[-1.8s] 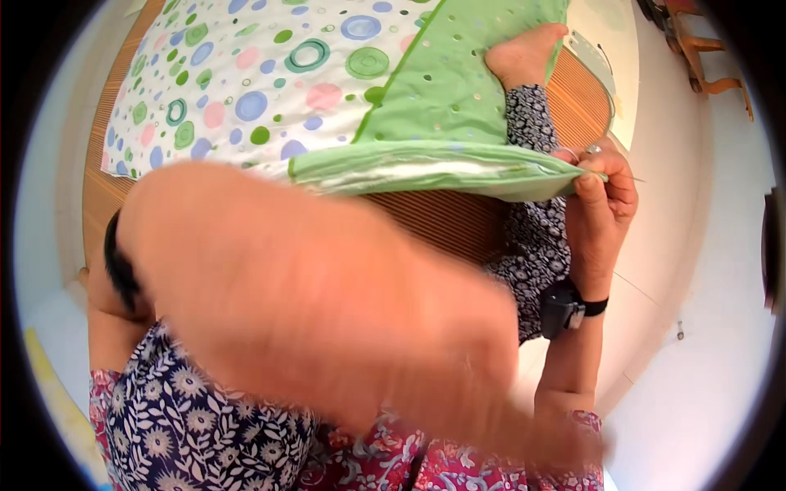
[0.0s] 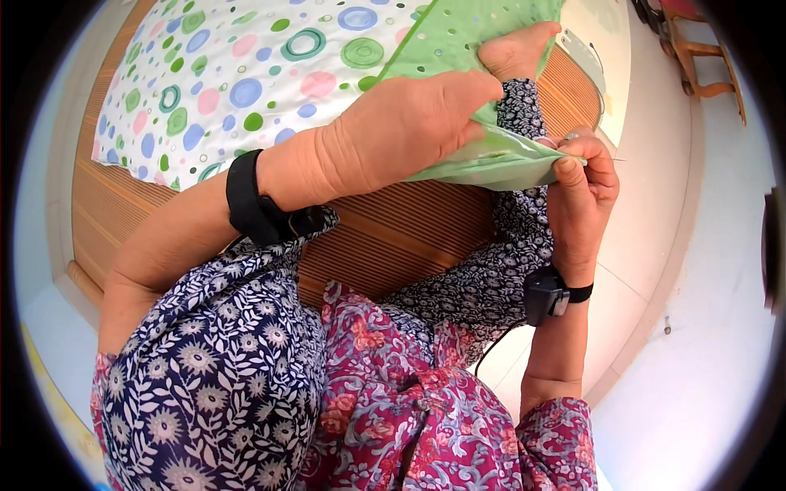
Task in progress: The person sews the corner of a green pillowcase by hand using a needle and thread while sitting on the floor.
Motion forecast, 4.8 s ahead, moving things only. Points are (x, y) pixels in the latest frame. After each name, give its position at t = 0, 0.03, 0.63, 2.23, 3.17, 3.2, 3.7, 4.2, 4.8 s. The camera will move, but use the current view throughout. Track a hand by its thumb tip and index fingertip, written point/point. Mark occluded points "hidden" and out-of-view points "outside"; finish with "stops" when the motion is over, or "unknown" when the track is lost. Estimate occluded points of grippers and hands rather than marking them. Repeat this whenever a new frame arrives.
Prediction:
left hand: (463, 127)/(493, 96) (464, 133)/(496, 99) (449, 106)/(465, 100) (430, 112)/(432, 105) (442, 112)/(435, 109) (442, 113)/(434, 110) (437, 113)/(439, 107) (440, 114)/(444, 110) (442, 97)/(459, 104)

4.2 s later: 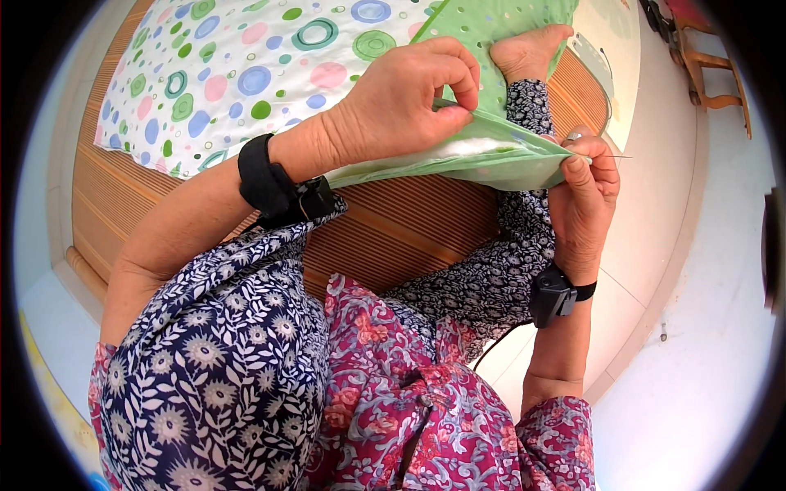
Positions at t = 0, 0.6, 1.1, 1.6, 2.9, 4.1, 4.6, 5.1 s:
green and white dotted pillowcase: (332, 77) (340, 75) (343, 75) (342, 75) (343, 75) stops
left hand: (453, 110)/(458, 105) (458, 93)/(476, 100) (466, 115)/(488, 111) (486, 126)/(490, 116) (471, 153)/(490, 140) (474, 113)/(463, 110) (471, 111)/(486, 100) (456, 99)/(473, 102)
right hand: (571, 156)/(570, 151) (577, 149)/(574, 146) (584, 147)/(580, 143) (582, 144)/(579, 141) (586, 141)/(581, 139) (585, 146)/(580, 140) (579, 147)/(576, 141) (565, 152)/(564, 146)

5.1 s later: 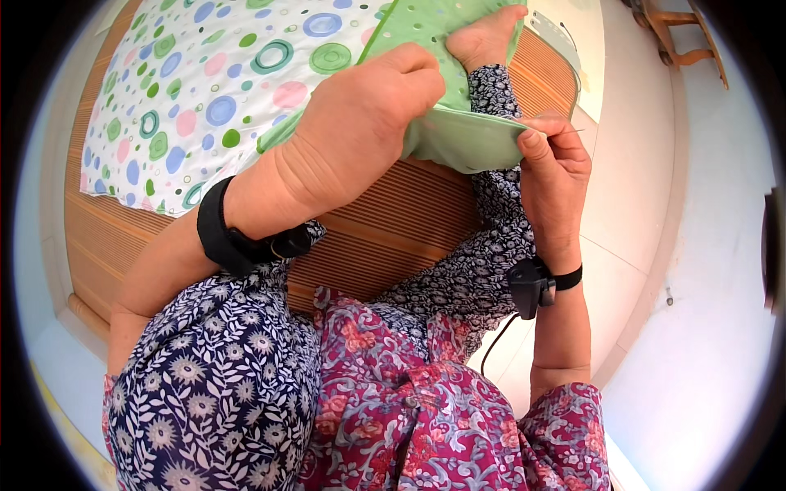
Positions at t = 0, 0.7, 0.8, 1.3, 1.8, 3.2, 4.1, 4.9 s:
sewing needle with white thread: (574, 131) (550, 122) (548, 121) (546, 129) (535, 131) (515, 133) (496, 162) (505, 174)
left hand: (403, 99)/(419, 99) (414, 103)/(438, 101) (418, 109)/(437, 105) (441, 140)/(447, 129) (448, 150)/(453, 133) (425, 131)/(437, 138) (456, 169)/(464, 150) (446, 163)/(457, 151)
right hand: (524, 132)/(523, 126) (513, 122)/(511, 119) (511, 120)/(508, 118) (499, 129)/(501, 129) (485, 136)/(485, 138) (481, 132)/(480, 132) (474, 158)/(480, 158) (515, 160)/(517, 154)

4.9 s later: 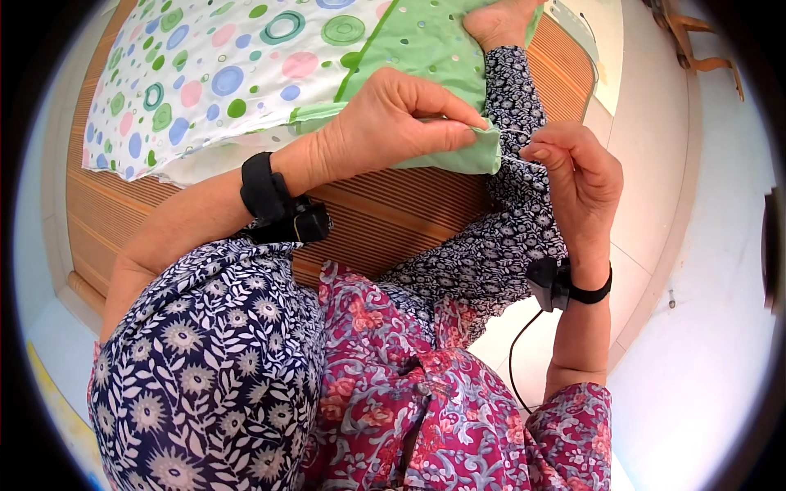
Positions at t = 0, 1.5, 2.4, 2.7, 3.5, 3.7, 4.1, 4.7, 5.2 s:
sewing needle with white thread: (526, 153) (524, 148) (505, 138) (494, 132) (505, 134) (510, 136) (499, 135) (544, 123) (530, 107)
left hand: (464, 138)/(476, 126) (460, 139)/(476, 124) (453, 126)/(465, 116) (452, 119)/(464, 112) (452, 118)/(457, 109) (452, 118)/(457, 108) (457, 118)/(463, 107) (455, 119)/(467, 112) (456, 122)/(468, 114)
right hand: (536, 139)/(539, 133) (539, 157)/(541, 147) (525, 160)/(522, 149) (514, 155)/(511, 144) (519, 157)/(520, 144) (523, 160)/(523, 146) (512, 159)/(514, 147) (562, 124)/(553, 115) (556, 106)/(539, 98)

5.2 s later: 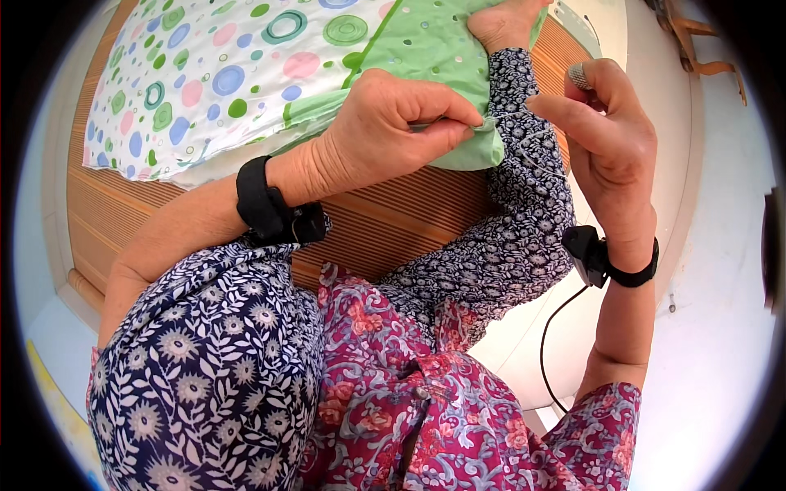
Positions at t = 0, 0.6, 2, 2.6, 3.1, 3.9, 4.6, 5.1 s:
sewing needle with white thread: (536, 113) (535, 113) (508, 167) (511, 168) (507, 166) (496, 145) (500, 146) (496, 140)
right hand: (562, 111)/(544, 104) (561, 110)/(537, 99) (515, 170)/(525, 166) (520, 175)/(531, 172) (515, 177)/(525, 180) (499, 161)/(501, 166) (504, 168)/(499, 153) (497, 158)/(478, 145)

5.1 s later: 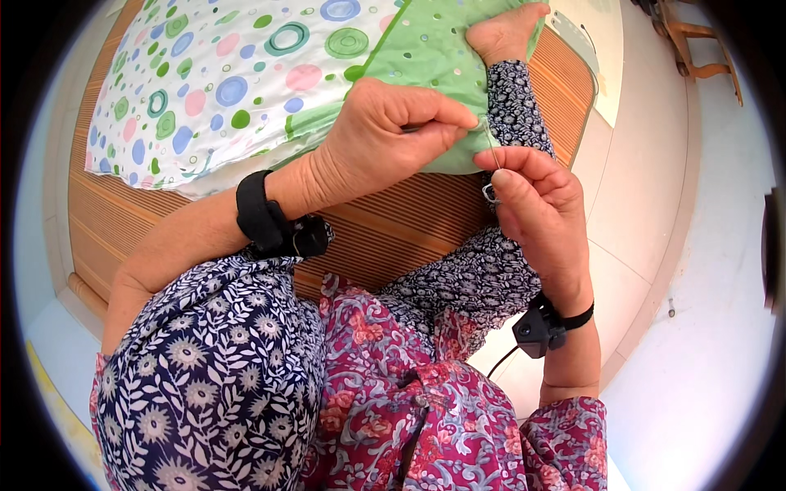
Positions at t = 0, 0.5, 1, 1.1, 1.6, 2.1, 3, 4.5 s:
sewing needle with white thread: (494, 155) (488, 139) (481, 136) (481, 136) (475, 129) (485, 142) (681, 176) (693, 228)
left hand: (456, 130)/(469, 122) (455, 126)/(466, 121) (462, 143)/(468, 139) (460, 144)/(466, 140) (459, 148)/(464, 142) (459, 148)/(465, 147) (448, 150)/(457, 149) (447, 154)/(460, 152)
right hand: (495, 172)/(477, 160) (486, 155)/(471, 155) (481, 141)/(487, 150) (481, 138)/(486, 148) (480, 126)/(474, 133) (502, 111)/(491, 127) (707, 192)/(709, 200) (689, 221)/(690, 224)

